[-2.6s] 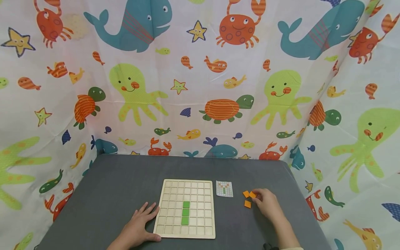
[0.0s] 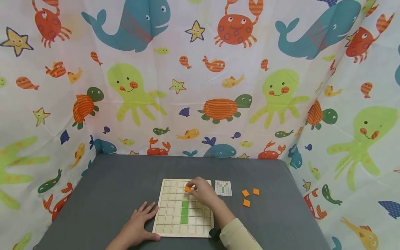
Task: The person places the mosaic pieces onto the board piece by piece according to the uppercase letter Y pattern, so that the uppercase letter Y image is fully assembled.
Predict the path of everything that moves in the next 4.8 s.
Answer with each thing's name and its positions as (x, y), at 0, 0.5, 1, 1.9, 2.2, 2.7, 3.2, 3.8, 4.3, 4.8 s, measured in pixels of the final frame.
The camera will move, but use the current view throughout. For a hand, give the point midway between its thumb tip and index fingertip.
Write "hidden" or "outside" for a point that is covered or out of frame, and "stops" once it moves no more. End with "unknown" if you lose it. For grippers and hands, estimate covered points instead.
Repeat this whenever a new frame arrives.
orange square mosaic tile: (188, 189) (175, 188) (172, 190) stops
right hand: (189, 188) (177, 188) (174, 191) (178, 183) (182, 183) (188, 183) (195, 184) (206, 183) (216, 182) (229, 179)

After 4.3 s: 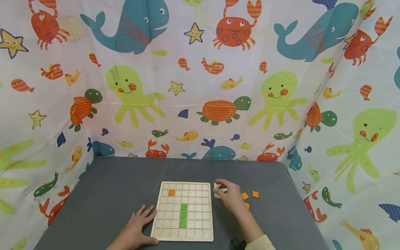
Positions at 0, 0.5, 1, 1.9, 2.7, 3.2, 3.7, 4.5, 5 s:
orange square mosaic tile: (256, 194) (256, 194) (255, 194) (255, 194) (236, 187) (225, 186) (213, 185) (189, 189) (179, 199)
right hand: (216, 184) (228, 182) (242, 183) (254, 194) (236, 187) (225, 185) (213, 184) (189, 189) (180, 199)

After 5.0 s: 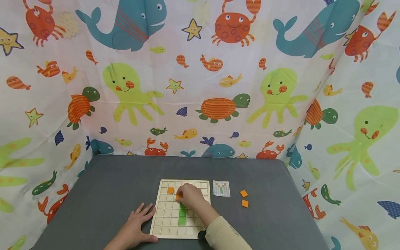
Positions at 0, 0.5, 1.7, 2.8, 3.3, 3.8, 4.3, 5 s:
orange square mosaic tile: (245, 203) (245, 203) hidden (241, 200) (232, 197) (224, 194) (214, 193) (202, 194)
right hand: (179, 197) (178, 197) (224, 189) (241, 200) (233, 196) (224, 194) (215, 193) (203, 193)

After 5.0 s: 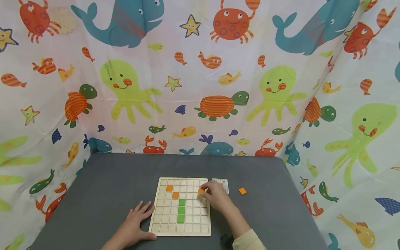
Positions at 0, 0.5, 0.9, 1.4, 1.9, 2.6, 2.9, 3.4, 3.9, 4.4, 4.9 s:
orange square mosaic tile: (201, 192) (191, 196) stops
orange square mosaic tile: (242, 191) (242, 191) (242, 191) (242, 191) (242, 191) (242, 191) (242, 191) (242, 191) (241, 192) (234, 187) (220, 184)
right hand: (202, 191) (193, 194) (191, 197) (191, 195) (201, 189) (217, 186) (225, 185) (239, 187) (240, 191) (233, 187) (220, 184)

